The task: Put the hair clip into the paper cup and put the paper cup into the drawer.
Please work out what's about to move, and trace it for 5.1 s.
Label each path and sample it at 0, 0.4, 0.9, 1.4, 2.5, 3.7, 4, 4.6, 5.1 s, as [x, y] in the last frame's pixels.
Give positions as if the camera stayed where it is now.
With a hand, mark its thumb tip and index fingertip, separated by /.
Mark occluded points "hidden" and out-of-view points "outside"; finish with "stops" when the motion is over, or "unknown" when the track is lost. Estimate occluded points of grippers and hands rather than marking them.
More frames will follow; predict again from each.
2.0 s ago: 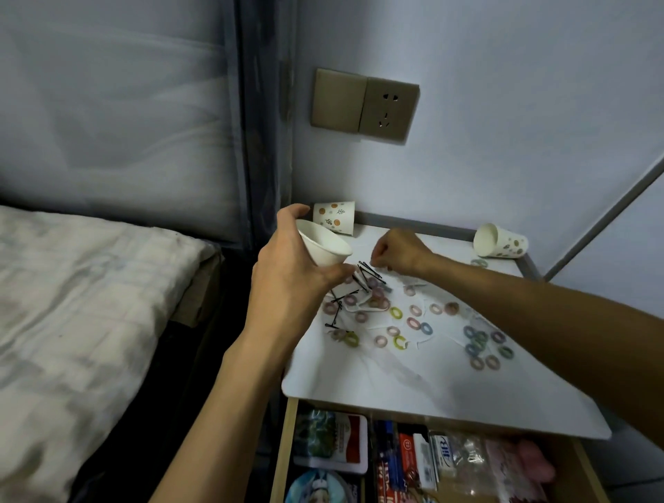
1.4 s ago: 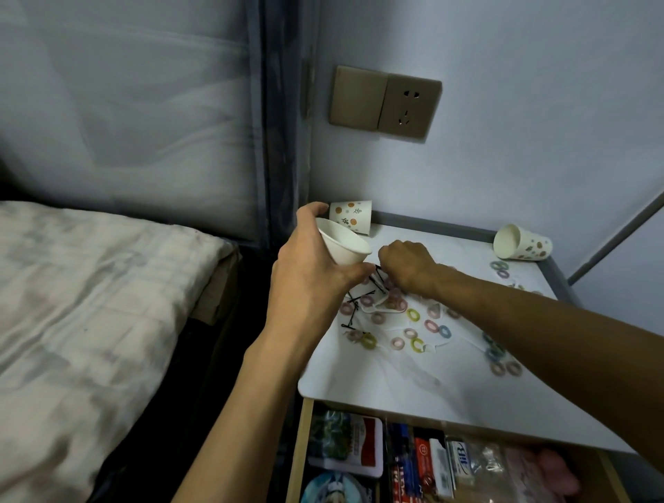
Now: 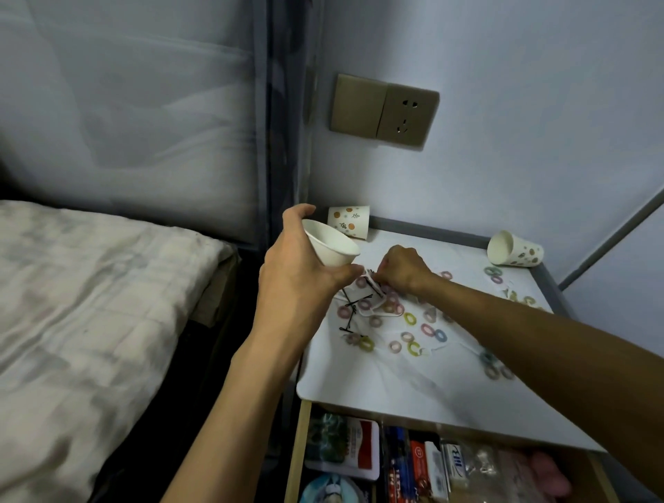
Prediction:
white paper cup: [330, 246] [330, 245] [325, 243] [327, 243] [324, 241] [327, 249] [319, 245] [295, 234] [302, 236]
bunch of black hair pins: [373, 278] [381, 260] [368, 274] [364, 274] [365, 284] [341, 224] [345, 235] hidden hidden
black hair pin: hidden hidden hidden hidden hidden hidden hidden [339, 261] [348, 235]
left hand: [365, 265]/[316, 203] [367, 264]/[316, 204] [363, 260]/[310, 201] [363, 259]/[310, 201] [361, 256]/[307, 199] [364, 265]/[314, 206] [355, 262]/[306, 203] [334, 259]/[281, 195] [335, 265]/[293, 210]
right hand: [374, 276]/[385, 280] [386, 264]/[387, 272] [377, 273]/[380, 279] [362, 272]/[367, 271] [372, 283]/[369, 281] [343, 222]/[331, 218] [339, 205]/[331, 204] [334, 263]/[348, 258] [360, 231]/[356, 238]

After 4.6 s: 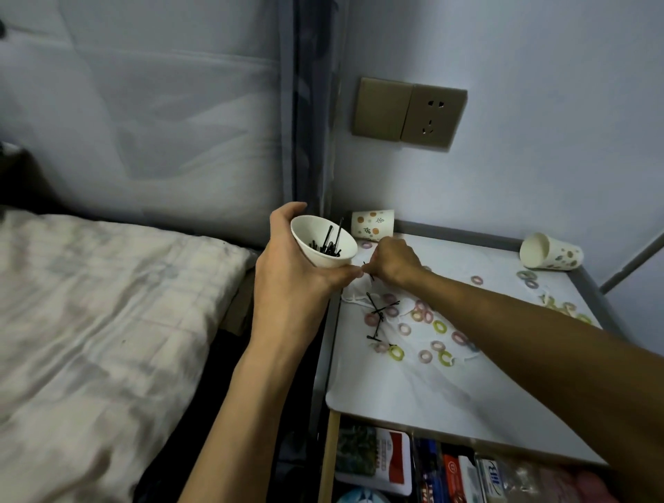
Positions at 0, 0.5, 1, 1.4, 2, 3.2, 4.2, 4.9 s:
white paper cup: [324, 244] [331, 245] [328, 255] [332, 253] [334, 251] [336, 248] [349, 249] [339, 249]
black hair pin: [364, 267] [374, 241] hidden hidden hidden hidden hidden hidden
pair of black hair pins: [378, 307] [378, 307] [378, 307] [378, 306] [382, 309] [391, 297] [399, 278] [388, 280]
left hand: [365, 269]/[309, 204] [365, 274]/[322, 218] [360, 282]/[322, 230] [365, 275]/[320, 226] [368, 275]/[322, 226] [368, 272]/[323, 223] [383, 273]/[339, 223] [370, 273]/[329, 224]
right hand: [359, 268]/[373, 264] [386, 236]/[382, 244] [389, 266]/[380, 260] [382, 307]/[377, 304] [398, 301]/[391, 302] [410, 296]/[396, 299] [427, 281]/[419, 270] [395, 281]/[393, 279]

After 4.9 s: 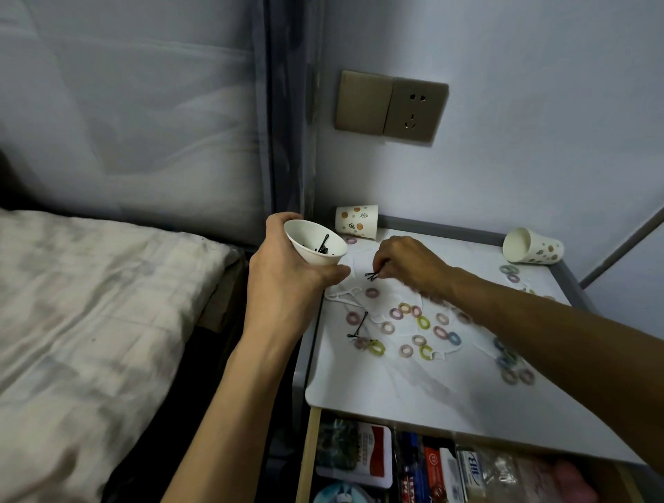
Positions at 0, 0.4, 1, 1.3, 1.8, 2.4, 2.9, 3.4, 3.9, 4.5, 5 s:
white paper cup: [315, 244] [315, 249] [347, 262] [322, 255] [319, 255] [324, 256] [340, 259] [471, 311] outside outside outside
pair of black hair pins: [371, 275] [372, 277] [349, 263] hidden hidden hidden hidden hidden hidden hidden hidden
black hair pins: [358, 328] [358, 328] [358, 328] [358, 328] [357, 331] [355, 334] [378, 238] hidden hidden hidden hidden
left hand: [347, 267]/[306, 219] [342, 275]/[306, 225] [371, 292]/[338, 233] [352, 286]/[314, 227] [349, 283]/[310, 225] [353, 284]/[316, 226] [369, 291]/[332, 231] [491, 357]/[456, 279] outside/[600, 435] outside outside
right hand: [379, 275]/[377, 274] [380, 271]/[380, 274] [351, 241]/[342, 237] [371, 308]/[365, 304] [355, 330]/[354, 328] [363, 336]/[366, 331] [389, 233]/[381, 235] [476, 282]/[476, 280] [633, 491]/outside outside outside

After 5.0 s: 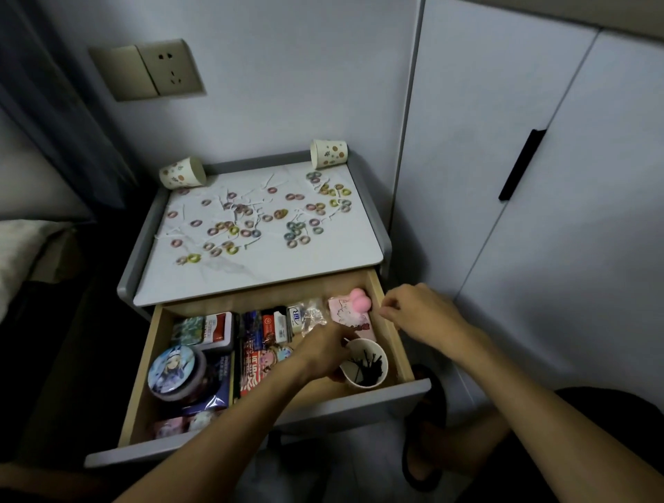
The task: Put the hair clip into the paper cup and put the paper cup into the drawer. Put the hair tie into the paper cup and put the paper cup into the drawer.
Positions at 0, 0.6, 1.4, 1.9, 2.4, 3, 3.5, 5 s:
white paper cup: [364, 364] [379, 355] stops
patterned paper cup: [329, 154] [329, 154] [320, 153] [286, 140] [225, 203] [217, 198] [214, 199] [227, 202]
white floss picks: hidden hidden hidden [284, 180] [284, 180] [311, 184] [313, 185] [182, 189]
left hand: [349, 350]/[355, 340] [341, 322]/[341, 314] [199, 211]/[206, 206] [220, 203]/[192, 178] [225, 201]/[186, 170] [216, 196]/[179, 168] [210, 195]/[175, 169] [226, 217]/[193, 169]
right hand: [374, 307]/[381, 313] [354, 304]/[356, 300] [310, 171]/[313, 149] [275, 134]/[275, 121] [300, 173]/[310, 175] [328, 184]/[338, 184] [321, 185]/[329, 182] [210, 193]/[207, 196]

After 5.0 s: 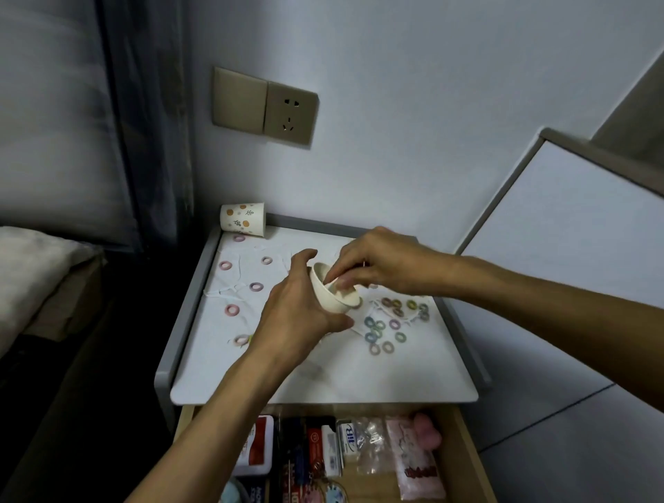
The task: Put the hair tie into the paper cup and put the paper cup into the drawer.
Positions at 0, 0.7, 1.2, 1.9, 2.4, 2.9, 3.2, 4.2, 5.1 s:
patterned paper cup: [332, 289] [335, 295] [338, 297] [332, 291] [325, 290] [333, 297] [330, 291] [333, 293] [311, 278]
white floss picks: [399, 314] [410, 301] [406, 313] [381, 304] [388, 296] hidden hidden hidden hidden
white floss picks: hidden hidden hidden hidden hidden hidden hidden [387, 322] [361, 311]
left hand: [355, 324]/[320, 247] [369, 329]/[328, 251] [368, 328]/[331, 257] [361, 319]/[324, 254] [356, 318]/[319, 255] [362, 327]/[329, 256] [359, 323]/[322, 249] [353, 330]/[331, 268] [335, 311]/[304, 255]
right hand: [337, 284]/[326, 284] [408, 308]/[402, 298] [410, 317]/[408, 315] [382, 308]/[385, 302] [386, 296]/[393, 295] [331, 292]/[318, 289] [370, 281]/[367, 274] [387, 324]/[390, 325] [369, 308]/[369, 304]

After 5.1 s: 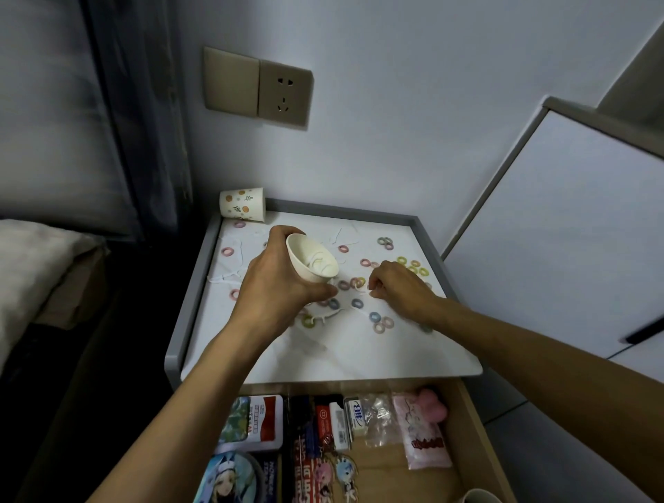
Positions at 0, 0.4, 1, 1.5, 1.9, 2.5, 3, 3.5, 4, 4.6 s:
patterned paper cup: [312, 259] [311, 257] [311, 258] [309, 259] [311, 261] [287, 245] [247, 232] [245, 232] [240, 231] [232, 227]
white floss picks: [364, 291] [363, 297] [354, 303] [374, 246] [337, 244] hidden hidden hidden hidden hidden
white floss picks: hidden hidden hidden hidden hidden [370, 230] [354, 233] [336, 236] [337, 243] [312, 244]
left hand: [337, 290]/[304, 236] [336, 287]/[301, 233] [338, 286]/[301, 235] [335, 287]/[299, 236] [335, 291]/[303, 238] [315, 273]/[277, 223] [279, 256]/[238, 210] [279, 256]/[236, 211] [275, 254]/[231, 210] [268, 250]/[223, 205]
right hand: [372, 289]/[372, 285] [369, 296]/[366, 292] [374, 311]/[366, 299] [375, 246]/[369, 246] [342, 244]/[326, 238] [369, 227]/[376, 233] [357, 235]/[360, 239] [359, 241]/[334, 231] [342, 243]/[344, 244] [317, 245]/[315, 239]

